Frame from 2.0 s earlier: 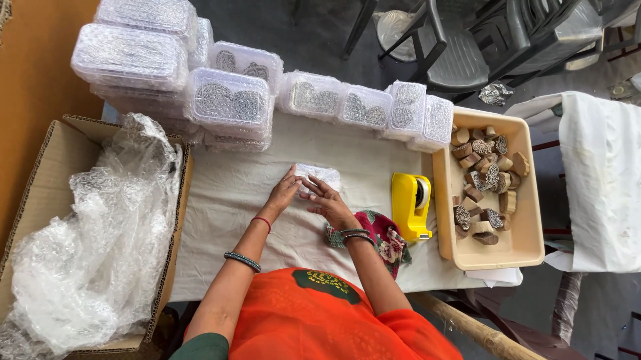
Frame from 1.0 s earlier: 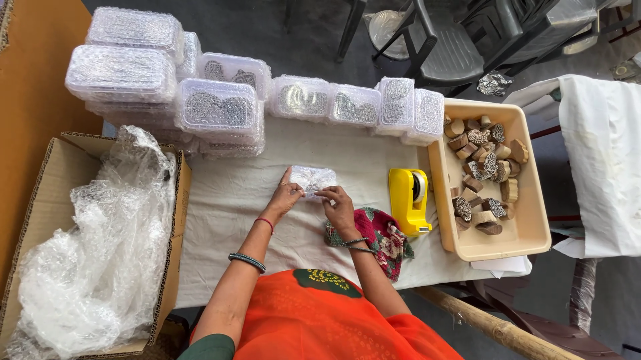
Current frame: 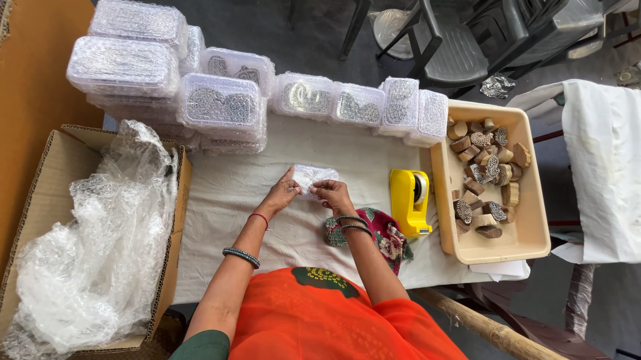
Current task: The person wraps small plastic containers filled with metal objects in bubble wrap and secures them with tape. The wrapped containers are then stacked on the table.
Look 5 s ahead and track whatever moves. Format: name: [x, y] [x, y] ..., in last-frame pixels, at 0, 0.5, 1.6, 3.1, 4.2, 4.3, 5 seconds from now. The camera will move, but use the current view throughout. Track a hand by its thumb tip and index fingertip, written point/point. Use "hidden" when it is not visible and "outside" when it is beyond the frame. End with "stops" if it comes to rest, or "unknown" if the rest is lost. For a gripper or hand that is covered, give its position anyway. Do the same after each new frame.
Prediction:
strip of clear tape: hidden hidden hidden hidden hidden [416, 218] [418, 237]
left hand: [300, 189]/[300, 190] [299, 190]/[295, 171] [294, 198]/[303, 189] [290, 177]/[284, 171] [297, 191]/[292, 170] [303, 192]/[299, 170] [308, 197]/[294, 167]
right hand: [312, 189]/[314, 186] [312, 188]/[312, 186] [306, 176]/[308, 175] [353, 190]/[358, 193] [426, 219]/[426, 216] [420, 217]/[418, 218] [420, 237]/[420, 243]

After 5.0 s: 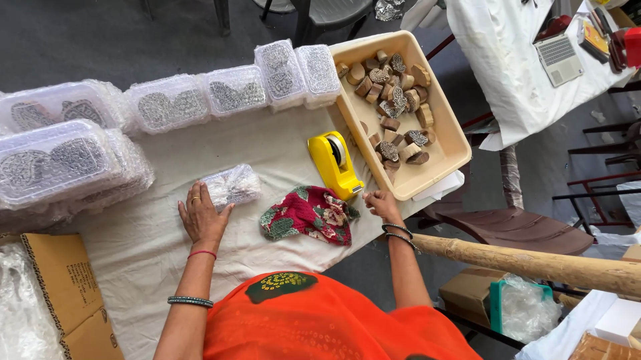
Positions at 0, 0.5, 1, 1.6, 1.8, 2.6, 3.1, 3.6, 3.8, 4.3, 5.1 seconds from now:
bubble-wrapped plastic container: [229, 187] [234, 189] [236, 192] [239, 192] [241, 191] [229, 188] [226, 182] [231, 181] [232, 182] [207, 181] [72, 84]
strip of clear tape: [362, 194] [357, 187] [223, 186] [230, 183] [236, 181] hidden hidden hidden hidden hidden hidden
left hand: [234, 206]/[203, 183] [236, 205]/[204, 184] [237, 210]/[207, 187] [239, 211]/[209, 189] [238, 211]/[208, 189] [194, 198]/[204, 194] [230, 196]/[213, 173] [207, 183]/[195, 175] [196, 187]/[194, 174] [175, 181]/[175, 178] [94, 195]/[73, 182]
right hand: [362, 194]/[365, 199] [358, 191]/[363, 191] [221, 185]/[224, 181] [226, 187]/[235, 164] [235, 183]/[251, 164] [268, 200]/[256, 189] [229, 191]/[228, 164] [245, 178]/[248, 168] [256, 176]/[260, 167] [233, 177]/[227, 175] [94, 66]/[104, 73]

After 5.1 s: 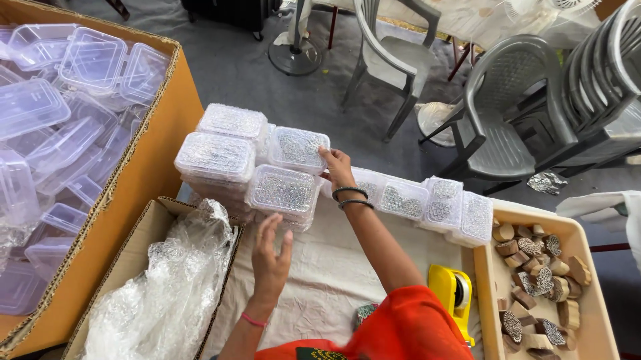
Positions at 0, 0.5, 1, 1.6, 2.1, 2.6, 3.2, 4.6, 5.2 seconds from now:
bubble-wrapped plastic container: [298, 149] [295, 151] [294, 151] [298, 148] [300, 145] [299, 151] [301, 150] [305, 135] [300, 151]
left hand: [289, 232]/[281, 217] [286, 262]/[285, 252] [289, 266]/[287, 255] [288, 208]/[264, 205] [288, 201]/[266, 199] [284, 204]/[266, 202] [290, 196]/[272, 197] [280, 201]/[283, 208] [283, 201]/[285, 211]
right hand: [321, 147]/[320, 151] [311, 152]/[324, 151] [316, 149]/[322, 152] [322, 146]/[325, 151] [324, 142]/[326, 147] [324, 152]/[328, 155] [323, 146]/[327, 137] [332, 129]/[326, 140] [317, 141]/[324, 144]

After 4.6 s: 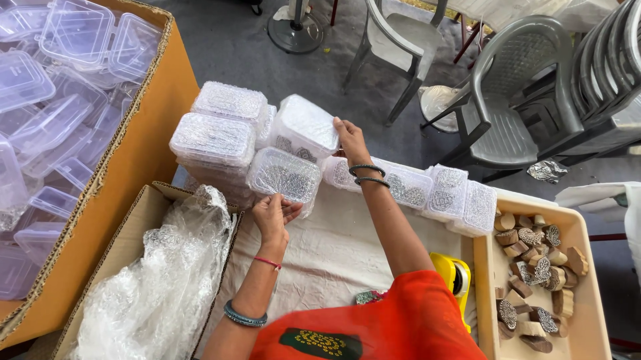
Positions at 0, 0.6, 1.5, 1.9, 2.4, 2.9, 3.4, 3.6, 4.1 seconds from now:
bubble-wrapped plastic container: [307, 125] [301, 142] [361, 163] [360, 213] [340, 205] [340, 205] [325, 207] stops
bubble-wrapped plastic container: [284, 177] [285, 179] [284, 176] [284, 180] [286, 185] [286, 185] [290, 162] [291, 154] [290, 151]
left hand: [280, 194]/[283, 202] [283, 194]/[286, 204] [285, 193]/[287, 199] [285, 196]/[287, 204] [285, 201]/[286, 206] [281, 203]/[281, 210] [269, 218]/[271, 222] [274, 223]/[276, 226] [286, 227]/[289, 230]
right hand: [336, 119]/[329, 130] [320, 132]/[327, 134] [387, 158]/[385, 162] [385, 212]/[381, 216] [346, 221]/[371, 204] [343, 219]/[362, 203] [298, 191]/[304, 143] [296, 184]/[300, 139] [294, 182]/[297, 135]

